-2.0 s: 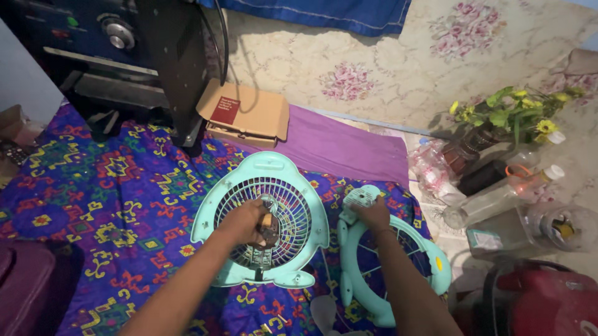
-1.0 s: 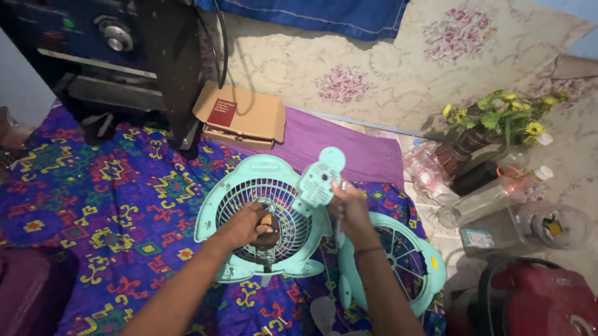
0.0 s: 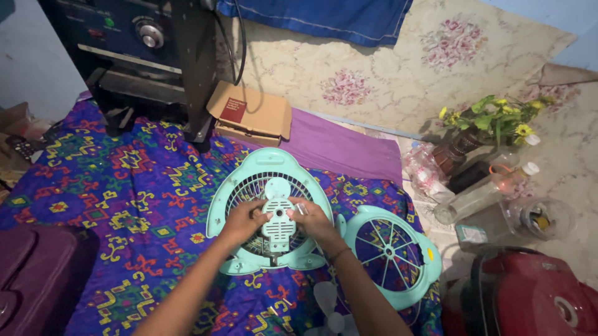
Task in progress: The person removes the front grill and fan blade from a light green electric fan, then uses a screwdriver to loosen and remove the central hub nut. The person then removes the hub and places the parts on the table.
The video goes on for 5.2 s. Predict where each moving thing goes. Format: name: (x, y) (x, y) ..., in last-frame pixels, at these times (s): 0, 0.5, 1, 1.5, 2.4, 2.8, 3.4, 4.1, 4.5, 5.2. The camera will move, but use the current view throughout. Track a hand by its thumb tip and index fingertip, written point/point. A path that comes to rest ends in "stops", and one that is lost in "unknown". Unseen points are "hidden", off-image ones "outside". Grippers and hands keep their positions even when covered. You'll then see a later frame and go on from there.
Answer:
light green vented motor cover: (278, 214) (272, 221) (273, 222) (272, 223) (276, 206) (277, 204) (276, 203) (283, 201) (277, 204) (270, 200)
light green fan body with rear grille: (270, 212) (270, 212) (270, 212) (270, 212) (277, 196) (279, 193) (279, 193) (281, 197) (272, 198) (272, 198)
left hand: (270, 217)/(267, 204) (264, 221)/(263, 207) (265, 220)/(261, 208) (262, 212)/(255, 201) (233, 193)/(229, 178) (234, 191)/(230, 177) (235, 191)/(230, 176) (239, 191)/(225, 167) (274, 203)/(264, 188) (261, 202)/(256, 187)
right hand: (289, 212)/(284, 202) (282, 218)/(280, 210) (280, 219)/(281, 213) (277, 222)/(283, 211) (265, 223)/(291, 200) (276, 219)/(293, 202) (282, 218)/(291, 206) (292, 207)/(293, 210) (285, 213)/(291, 206) (288, 211)/(286, 203)

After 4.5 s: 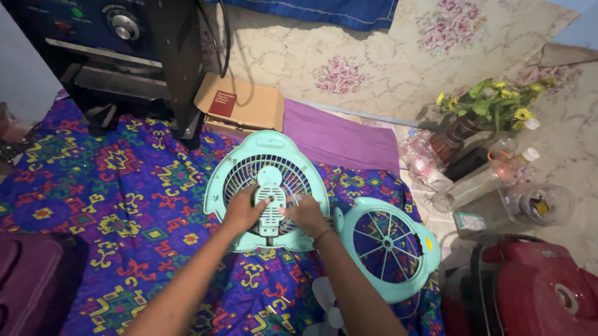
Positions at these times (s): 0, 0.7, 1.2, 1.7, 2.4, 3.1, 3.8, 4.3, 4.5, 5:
light green vented motor cover: (270, 201) (263, 197) (258, 198) (263, 203) (266, 207) (266, 207) (267, 200) (267, 193) (272, 188) (284, 174)
left hand: (266, 201)/(256, 185) (253, 199)/(248, 184) (247, 201)/(247, 185) (256, 206)/(253, 192) (259, 209)/(256, 197) (259, 207)/(257, 197) (256, 219)/(253, 182) (263, 219)/(249, 179) (266, 221)/(257, 190) (271, 212)/(261, 186)
right hand: (279, 210)/(285, 202) (282, 207)/(280, 198) (268, 207)/(270, 186) (282, 193)/(275, 185) (272, 208)/(278, 198) (277, 211)/(282, 199) (282, 202)/(284, 195) (279, 198)/(283, 192) (285, 194)/(285, 192) (295, 184)/(295, 187)

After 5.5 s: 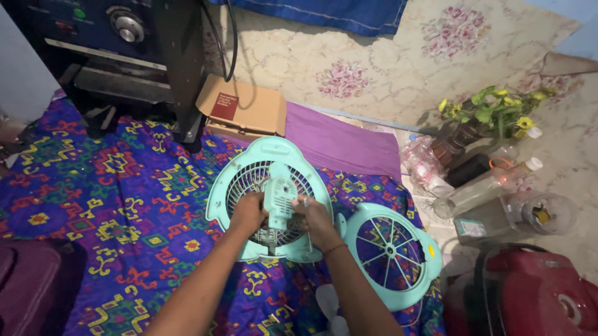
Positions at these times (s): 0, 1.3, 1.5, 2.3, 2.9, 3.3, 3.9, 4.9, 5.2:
light green vented motor cover: (279, 196) (270, 211) stops
left hand: (267, 210)/(265, 198) (265, 214)/(260, 190) (264, 214)/(263, 189) (266, 213)/(264, 202) (268, 211)/(259, 209) stops
right hand: (294, 203)/(294, 201) (280, 216)/(284, 224) (278, 216)/(281, 222) (279, 219)/(283, 209) (277, 221)/(279, 208) (276, 221)/(283, 209) (275, 214)/(280, 212) stops

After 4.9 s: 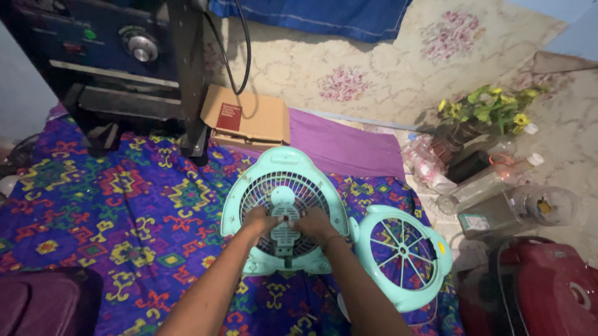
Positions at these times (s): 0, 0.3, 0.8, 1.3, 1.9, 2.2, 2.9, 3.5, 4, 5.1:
left hand: (282, 220)/(271, 219) (283, 216)/(273, 223) (282, 212)/(270, 225) (283, 211)/(276, 209) (284, 211)/(276, 210) (284, 211)/(278, 213) (282, 213)/(274, 211) (282, 213)/(272, 209) stops

